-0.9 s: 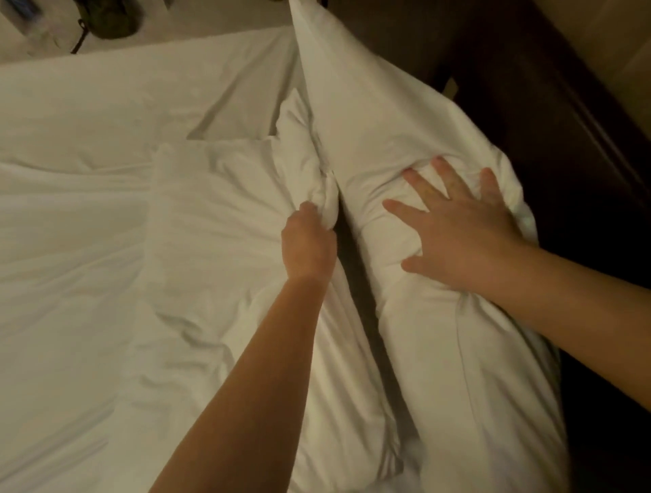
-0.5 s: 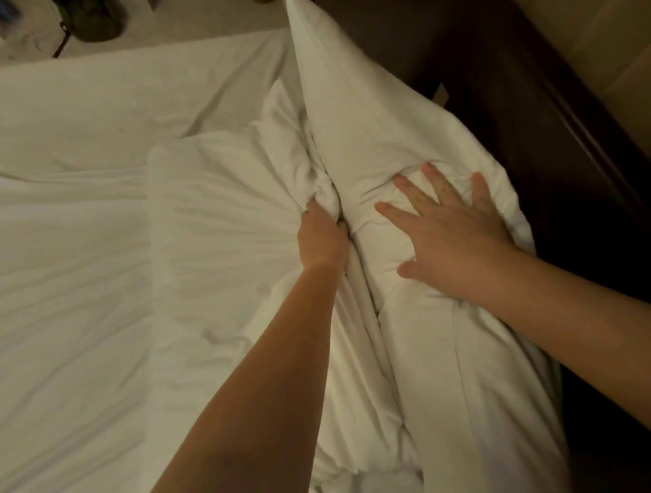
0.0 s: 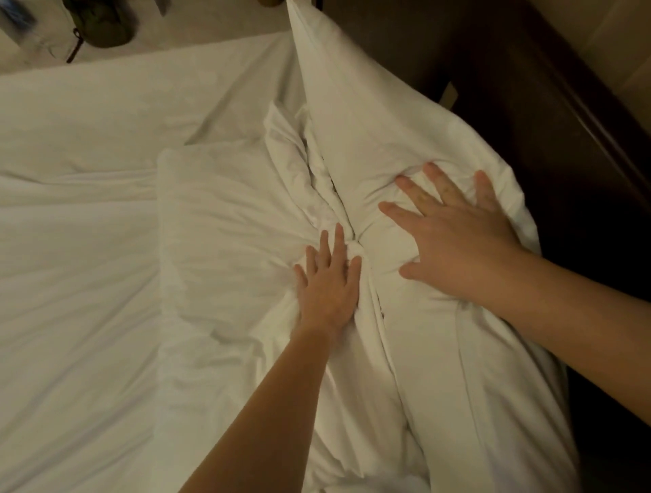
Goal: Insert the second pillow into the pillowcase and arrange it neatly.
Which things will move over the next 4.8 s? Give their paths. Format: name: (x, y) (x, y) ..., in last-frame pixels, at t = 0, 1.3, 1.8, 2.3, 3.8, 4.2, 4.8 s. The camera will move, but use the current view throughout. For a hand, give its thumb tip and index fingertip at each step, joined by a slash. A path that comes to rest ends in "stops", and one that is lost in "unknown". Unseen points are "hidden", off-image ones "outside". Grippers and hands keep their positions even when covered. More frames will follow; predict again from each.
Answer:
flat white pillow: (277, 300) (240, 316) (240, 316) (240, 316) hidden hidden hidden
plump white pillow: (446, 266) (365, 316) (201, 322) (217, 313) (247, 346) (258, 315) (263, 299)
left hand: (355, 257)/(338, 228) (192, 375)/(179, 337) (151, 382)/(165, 356) (56, 328)/(130, 312) (137, 335)/(85, 305) (197, 253)/(178, 219) (155, 254)/(146, 229)
right hand: (393, 260)/(382, 191) (356, 148)/(337, 149) (90, 294)/(109, 252) (233, 255)/(286, 219) (328, 324)/(356, 292) (250, 232)/(259, 191) (330, 220)/(349, 203)

